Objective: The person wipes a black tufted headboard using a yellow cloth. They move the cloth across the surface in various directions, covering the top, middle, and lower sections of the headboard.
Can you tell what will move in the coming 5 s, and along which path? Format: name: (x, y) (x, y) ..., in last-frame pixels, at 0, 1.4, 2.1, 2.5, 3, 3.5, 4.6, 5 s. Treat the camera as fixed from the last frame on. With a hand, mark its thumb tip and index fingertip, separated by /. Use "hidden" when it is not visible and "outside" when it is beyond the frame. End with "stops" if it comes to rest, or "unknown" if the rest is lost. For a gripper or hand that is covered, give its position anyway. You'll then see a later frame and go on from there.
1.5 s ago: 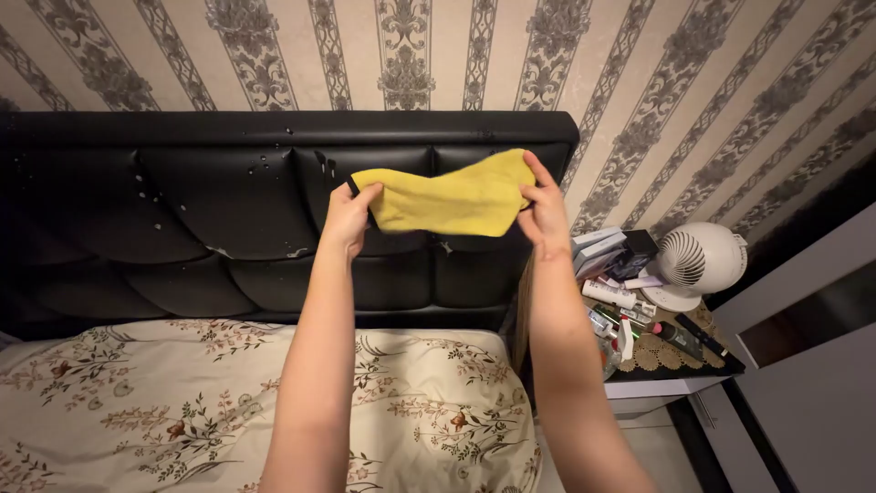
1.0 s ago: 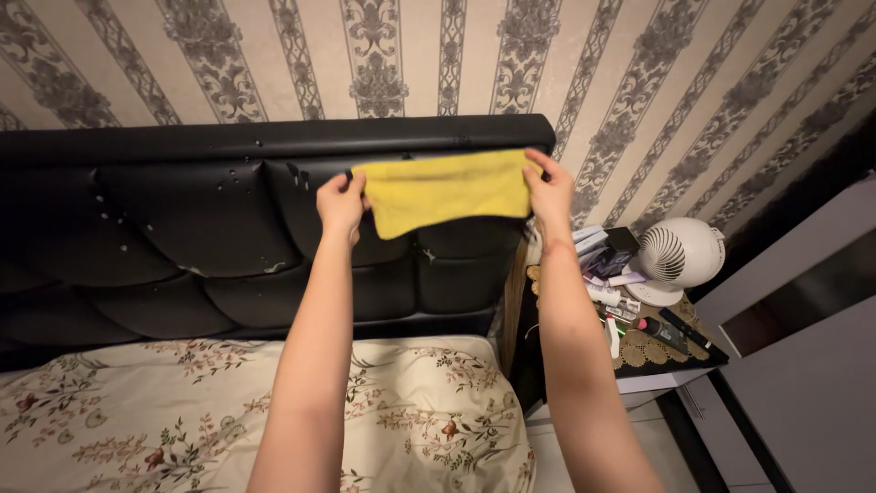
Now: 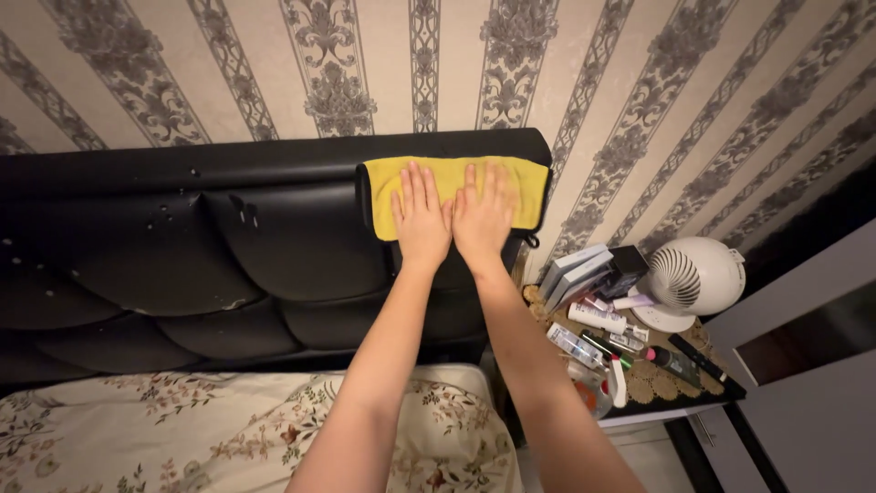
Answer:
yellow cloth with black trim: (453, 192) (453, 164) (456, 157) (453, 151) (441, 154) (362, 160) (464, 148) (474, 148)
left hand: (451, 201)/(428, 169) (454, 170)/(450, 145) (460, 165)/(460, 141) (459, 162)/(454, 139) (447, 167)/(442, 142) (365, 176)/(358, 148) (472, 155)/(465, 135) (483, 157)/(479, 135)
right hand: (459, 190)/(468, 163) (460, 152)/(473, 146) (464, 153)/(477, 138) (459, 147)/(470, 136) (451, 153)/(457, 137) (369, 162)/(383, 143) (479, 142)/(489, 133) (491, 142)/(504, 132)

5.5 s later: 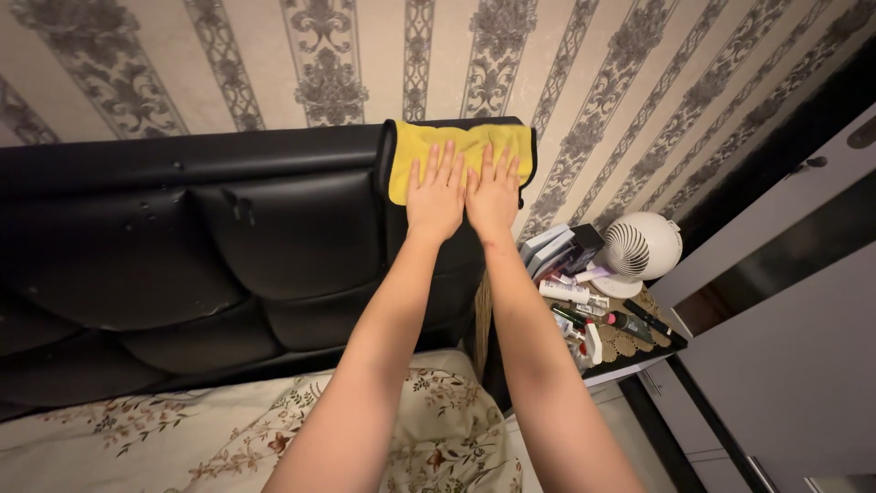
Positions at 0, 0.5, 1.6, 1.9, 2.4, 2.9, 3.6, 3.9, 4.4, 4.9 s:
yellow cloth with black trim: (458, 159) (410, 174) (248, 184) (234, 183) (284, 161) (226, 160) (105, 174) (95, 174) (104, 211) (93, 188)
left hand: (462, 187)/(461, 155) (409, 204)/(408, 168) (262, 223)/(244, 182) (245, 224)/(229, 184) (292, 181)/(285, 146) (232, 178)/(220, 143) (112, 204)/(97, 160) (112, 206)/(80, 155) (118, 250)/(96, 219) (94, 204)/(47, 176)
right hand: (471, 170)/(489, 144) (424, 180)/(433, 160) (256, 208)/(266, 172) (239, 211)/(248, 174) (291, 176)/(315, 137) (227, 167)/(247, 136) (100, 188)/(133, 149) (107, 199)/(125, 155) (128, 252)/(140, 232) (91, 195)/(102, 152)

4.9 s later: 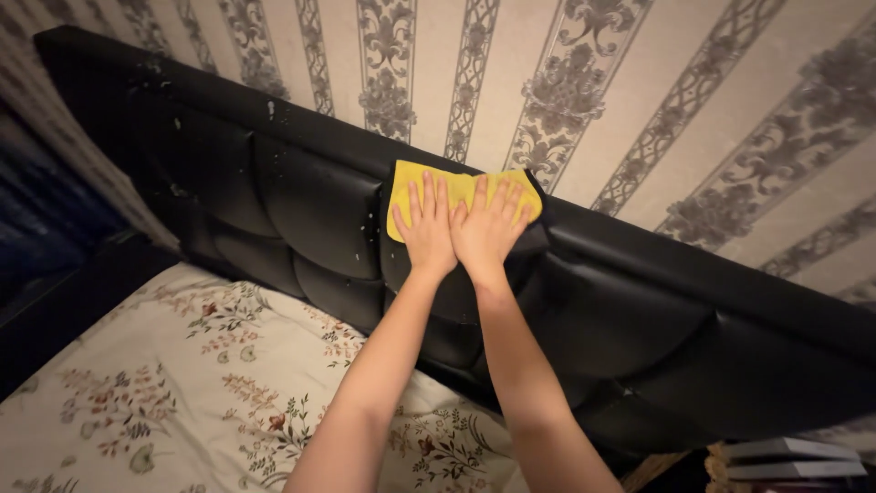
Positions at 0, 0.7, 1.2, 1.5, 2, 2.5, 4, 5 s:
yellow cloth with black trim: (463, 199) (381, 161) (329, 142) (329, 145) (462, 184) (403, 164) (253, 110) (238, 100)
left hand: (455, 209)/(443, 179) (372, 169)/(364, 143) (321, 151)/(313, 128) (322, 162)/(311, 136) (457, 202)/(455, 171) (393, 174)/(385, 146) (238, 117)/(228, 90) (225, 107)/(218, 83)
right hand: (460, 204)/(483, 177) (374, 165)/(392, 142) (323, 146)/(336, 124) (325, 158)/(335, 129) (464, 196)/(490, 176) (397, 169)/(422, 153) (236, 115)/(269, 101) (221, 99)/(247, 98)

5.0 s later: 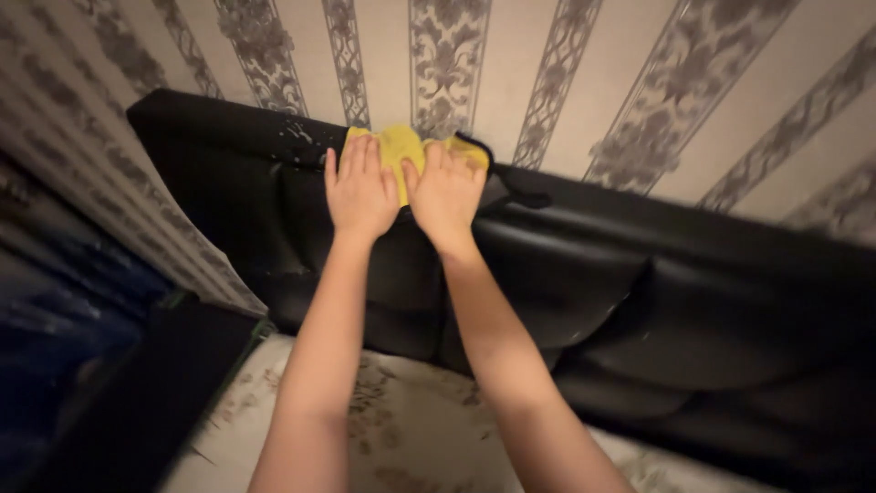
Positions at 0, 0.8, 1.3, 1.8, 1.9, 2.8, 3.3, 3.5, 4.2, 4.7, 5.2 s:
yellow cloth with black trim: (411, 159) (394, 155) (389, 153) (393, 152) (391, 152) (296, 135) (225, 118) (211, 122) (342, 169) (370, 170) (271, 148)
left hand: (389, 169)/(375, 139) (366, 155)/(363, 129) (367, 153)/(369, 140) (375, 157)/(375, 136) (375, 154)/(373, 134) (273, 143)/(271, 120) (205, 124)/(204, 104) (200, 137)/(196, 120) (352, 194)/(349, 189) (369, 193)/(355, 180) (264, 165)/(252, 156)
right hand: (401, 163)/(429, 157) (396, 151)/(431, 144) (376, 164)/(411, 148) (382, 170)/(415, 149) (380, 166)/(413, 147) (275, 144)/(316, 122) (211, 123)/(244, 104) (207, 135)/(226, 109) (347, 193)/(355, 186) (368, 195)/(377, 191) (265, 174)/(274, 170)

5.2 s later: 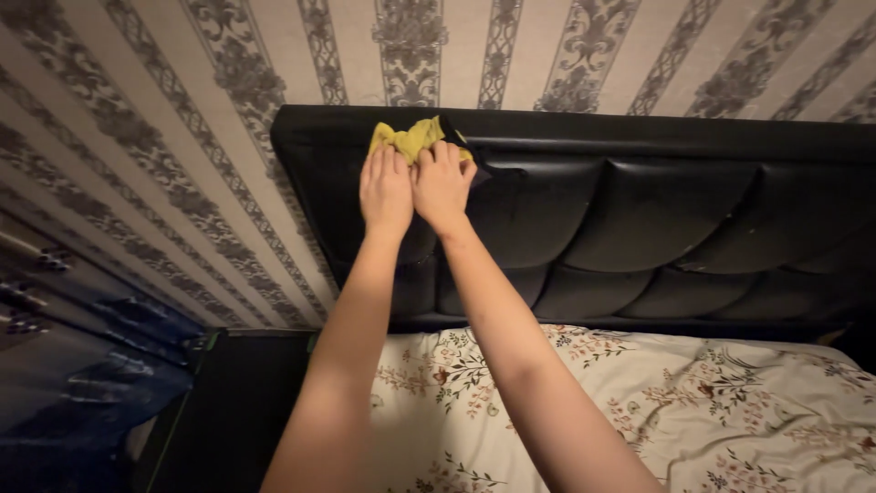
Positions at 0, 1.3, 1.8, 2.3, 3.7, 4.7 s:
yellow cloth with black trim: (418, 144) (494, 146) (427, 149) (341, 146) (411, 144) (392, 255)
left hand: (413, 161)/(399, 155) (485, 162)/(481, 158) (417, 172)/(415, 169) (326, 172)/(320, 168) (422, 160)/(415, 144) (385, 267)/(347, 257)
right hand: (414, 169)/(421, 164) (493, 167)/(499, 168) (426, 175)/(431, 166) (336, 178)/(346, 166) (426, 162)/(444, 156) (394, 264)/(400, 244)

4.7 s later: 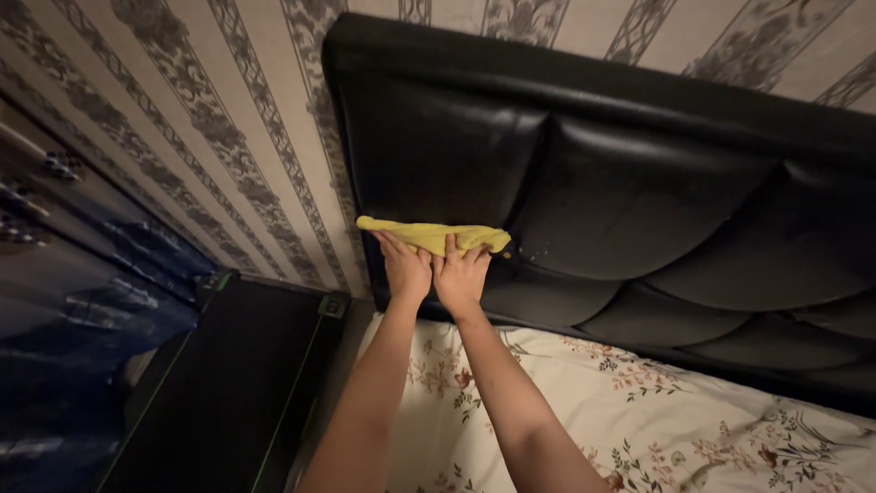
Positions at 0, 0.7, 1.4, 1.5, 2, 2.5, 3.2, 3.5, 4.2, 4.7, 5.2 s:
yellow cloth with black trim: (434, 237) (434, 165) (427, 233) (428, 243) (433, 170) (427, 206) (425, 253) (422, 279) (429, 265) (422, 274) (420, 297)
left hand: (423, 249)/(381, 229) (417, 180)/(370, 138) (412, 254)/(366, 227) (417, 259)/(369, 232) (425, 188)/(352, 156) (415, 222)/(362, 203) (422, 265)/(380, 245) (424, 288)/(383, 271) (424, 249)/(370, 232) (423, 276)/(373, 260) (418, 301)/(384, 289)
right hand: (434, 248)/(447, 226) (442, 189)/(459, 156) (434, 247)/(429, 228) (440, 256)/(431, 238) (429, 185)/(442, 149) (420, 227)/(428, 199) (447, 267)/(441, 262) (447, 291)/(437, 287) (447, 265)/(462, 259) (444, 290)/(442, 293) (444, 308)/(440, 305)

